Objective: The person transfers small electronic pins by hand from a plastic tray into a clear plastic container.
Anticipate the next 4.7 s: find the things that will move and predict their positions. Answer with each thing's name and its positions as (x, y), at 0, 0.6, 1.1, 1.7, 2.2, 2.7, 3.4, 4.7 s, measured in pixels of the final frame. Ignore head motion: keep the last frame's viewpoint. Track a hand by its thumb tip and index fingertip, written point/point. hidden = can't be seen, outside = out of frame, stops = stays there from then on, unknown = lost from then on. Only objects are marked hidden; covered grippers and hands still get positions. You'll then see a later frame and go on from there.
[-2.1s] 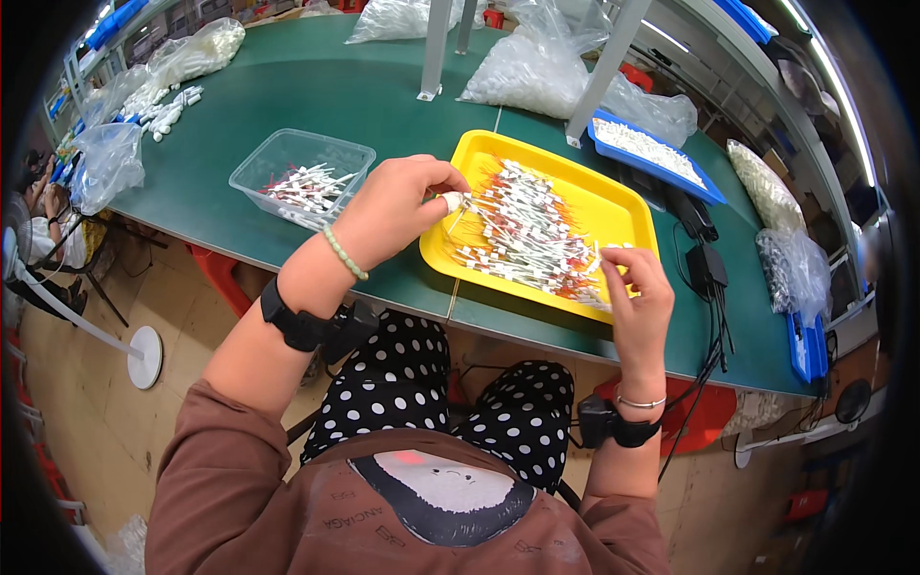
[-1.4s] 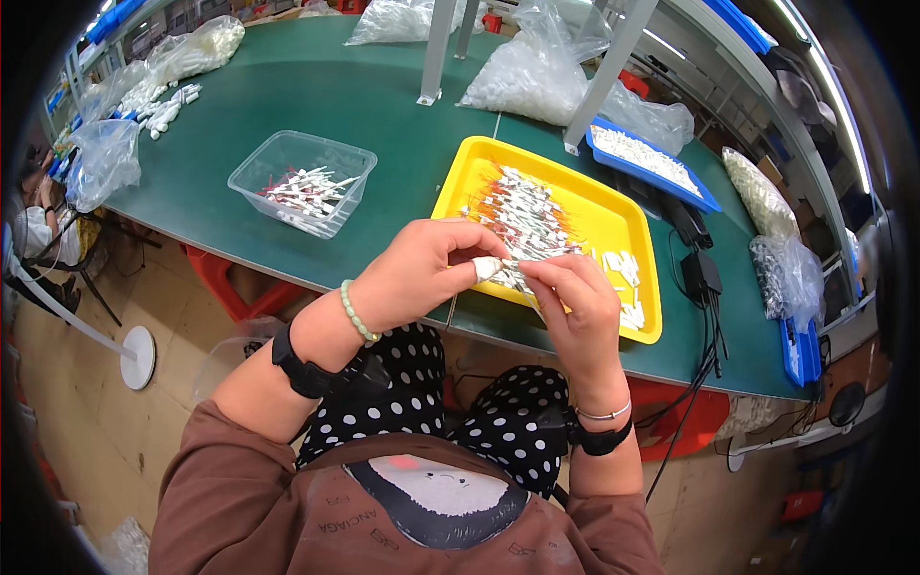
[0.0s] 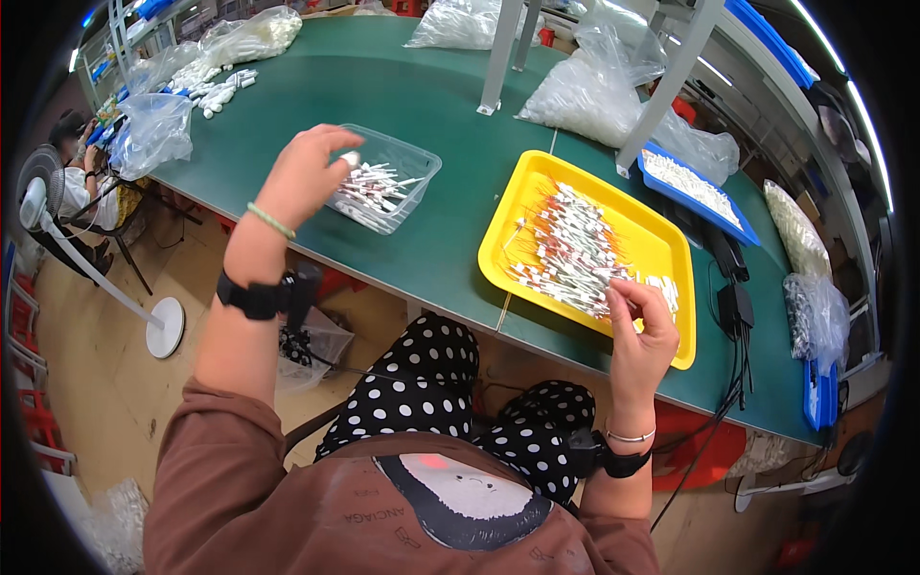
white pin with thin wire leads: hidden (558, 317) (521, 288) (559, 295) (548, 304) (562, 323) hidden hidden
small white sleeve: hidden hidden hidden (611, 312) (590, 320) (575, 329) hidden hidden
left hand: (350, 163)/(359, 146) (547, 337)/(560, 317) (511, 288)/(521, 274) (540, 296)/(546, 276) (532, 303)/(536, 290) (541, 316)/(550, 304) (343, 163)/(360, 153) (344, 176)/(352, 167)
right hand: (611, 295)/(616, 286) (573, 331)/(582, 318) (655, 321)/(656, 311) (609, 328)/(615, 312) (597, 338)/(599, 321) (580, 337)/(587, 329) (658, 311)/(668, 298) (655, 316)/(663, 304)

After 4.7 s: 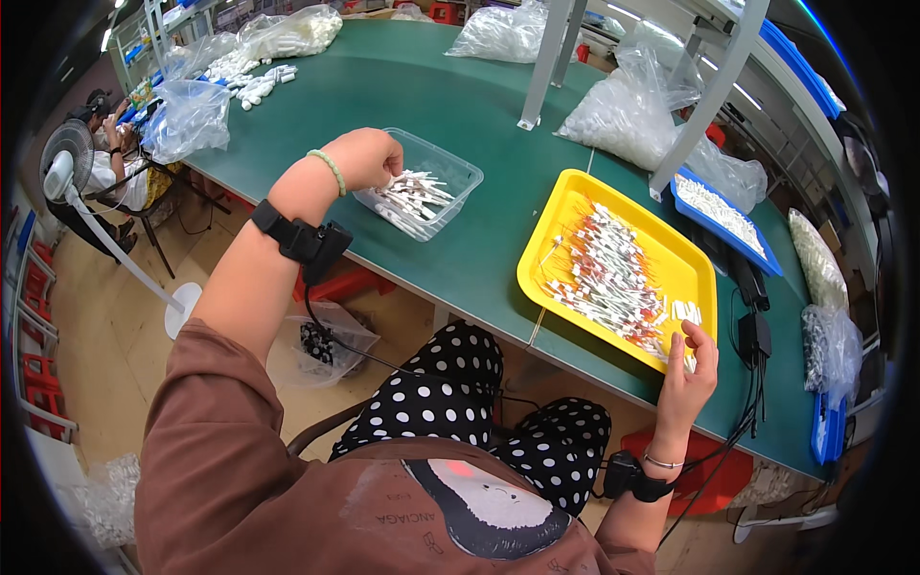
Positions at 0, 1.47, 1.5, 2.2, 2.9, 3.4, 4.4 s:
left hand: (382, 180)/(390, 172) (519, 238)/(533, 227) (534, 255)/(550, 246) (551, 288)/(564, 288) (568, 294)/(578, 294) (562, 288)/(573, 286) (572, 293)/(575, 289)
right hand: (678, 338)/(687, 327) (681, 337)/(690, 327) (682, 336)/(692, 326) (660, 349)/(666, 341) (668, 346)/(669, 334) (681, 350)/(682, 347) (688, 332)/(692, 325)

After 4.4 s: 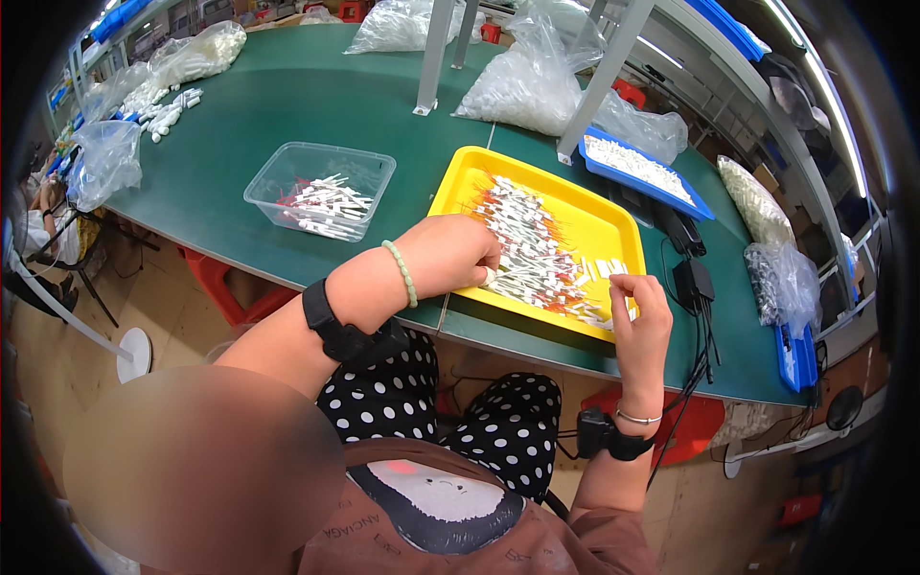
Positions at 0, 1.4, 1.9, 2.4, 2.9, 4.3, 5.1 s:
white pin with thin wire leads: (494, 273) (488, 315) (477, 320) (478, 325) hidden hidden hidden
small white sleeve: (611, 282) (510, 320) (490, 325) (490, 327) hidden hidden hidden
left hand: (480, 272)/(484, 268) (461, 313)/(483, 286) (458, 316)/(472, 293) (463, 331)/(475, 309) (304, 195)/(307, 188) (440, 247)/(458, 242) (450, 247)/(467, 239)
right hand: (615, 291)/(618, 283) (508, 332)/(510, 313) (496, 331)/(499, 322) (492, 332)/(498, 320) (608, 309)/(615, 288) (617, 308)/(618, 303) (646, 296)/(641, 285)

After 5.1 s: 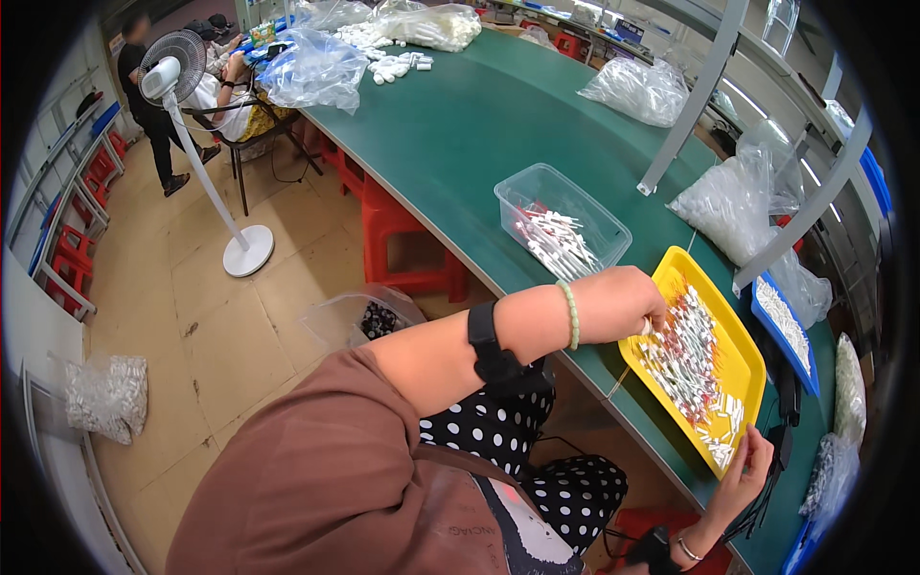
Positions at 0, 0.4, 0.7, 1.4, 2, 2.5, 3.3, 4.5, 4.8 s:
white pin with thin wire leads: (654, 332) (658, 357) (652, 377) (644, 399) (642, 385) hidden hidden hidden hidden
small white sleeve: (746, 430) (689, 400) (676, 399) (650, 406) (654, 402) hidden hidden hidden hidden
white pin with thin wire leads: hidden hidden hidden hidden hidden hidden (669, 360) (656, 413) (656, 400)
small white sleeve: hidden hidden hidden hidden hidden (707, 432) (724, 415) (668, 421) (670, 412)
left hand: (641, 329)/(655, 329) (647, 355)/(662, 350) (634, 376)/(652, 372) (634, 393)/(647, 386) (626, 367)/(637, 359) (558, 209)/(570, 200) (660, 362)/(663, 356) (643, 409)/(652, 405) (636, 395)/(643, 391)
right hand: (747, 439)/(748, 429) (685, 418)/(694, 402) (673, 418)/(682, 400) (645, 413)/(655, 404) (663, 422)/(676, 407) (708, 442)/(716, 434) (722, 429)/(725, 421) (665, 419)/(679, 412) (664, 420)/(694, 395)

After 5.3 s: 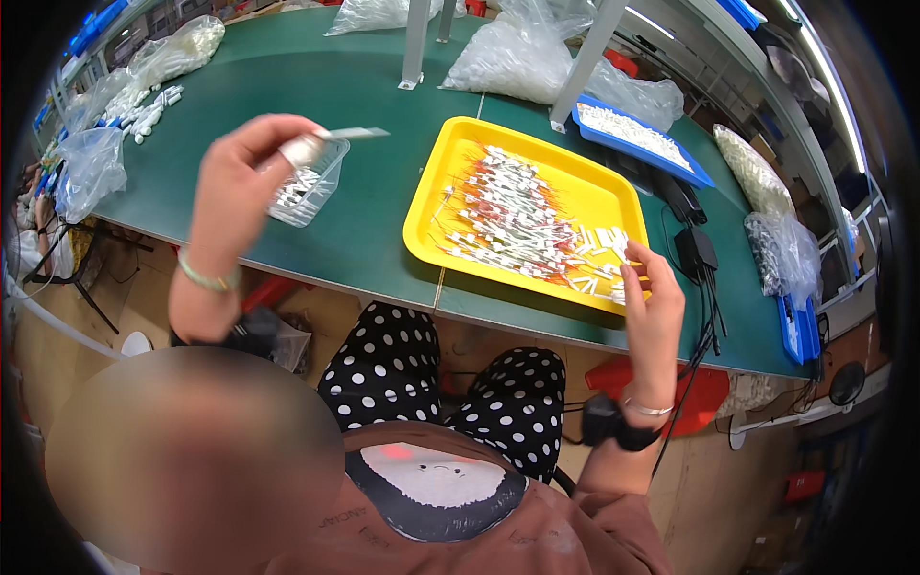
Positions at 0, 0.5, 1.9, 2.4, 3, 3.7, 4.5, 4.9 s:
white pin with thin wire leads: hidden hidden (489, 227) (481, 280) (517, 296) (513, 313) (488, 314) (448, 259)
small white sleeve: hidden (604, 273) (600, 241) (618, 247) (554, 298) (537, 315) (501, 317) (494, 291)
left hand: (309, 155)/(319, 142) (411, 213)/(434, 192) (489, 240)/(489, 215) (470, 293)/(487, 276) (483, 309)/(497, 295) (478, 319)/(489, 305) (473, 312)/(482, 286) (429, 264)/(436, 237)
right hand: (627, 267)/(631, 246) (608, 276)/(610, 273) (600, 253)/(602, 244) (620, 261)/(623, 250) (557, 308)/(555, 296) (545, 325)/(539, 309) (501, 325)/(510, 319) (556, 304)/(569, 283)

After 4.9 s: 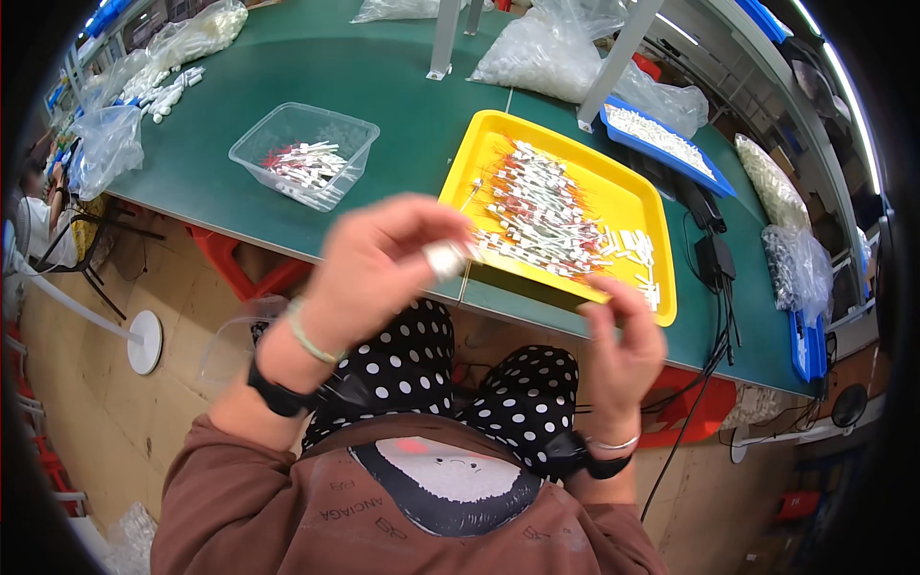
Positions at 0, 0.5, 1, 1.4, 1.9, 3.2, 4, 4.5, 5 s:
white pin with thin wire leads: (477, 252) (484, 240) (395, 153) hidden hidden hidden hidden hidden hidden
small white sleeve: (522, 288) (514, 250) (422, 157) hidden hidden hidden hidden hidden hidden
white pin with thin wire leads: hidden hidden hidden hidden hidden (516, 219) (509, 267) (515, 285) hidden
small white sleeve: hidden hidden hidden hidden (635, 266) (564, 241) (537, 278) (526, 290) hidden
left hand: (457, 256)/(466, 228) (459, 251)/(468, 226) (364, 162)/(373, 146) (372, 159)/(386, 140) (493, 244)/(509, 242) (494, 223)/(513, 215) (484, 268)/(502, 252) (498, 283)/(512, 257) (302, 138)/(309, 127)
right hand: (581, 304)/(596, 283) (520, 294)/(541, 253) (630, 260)/(637, 237) (627, 288)/(631, 265) (636, 276)/(638, 274) (569, 261)/(569, 245) (545, 289)/(543, 272) (524, 299)/(531, 288) (642, 293)/(645, 278)

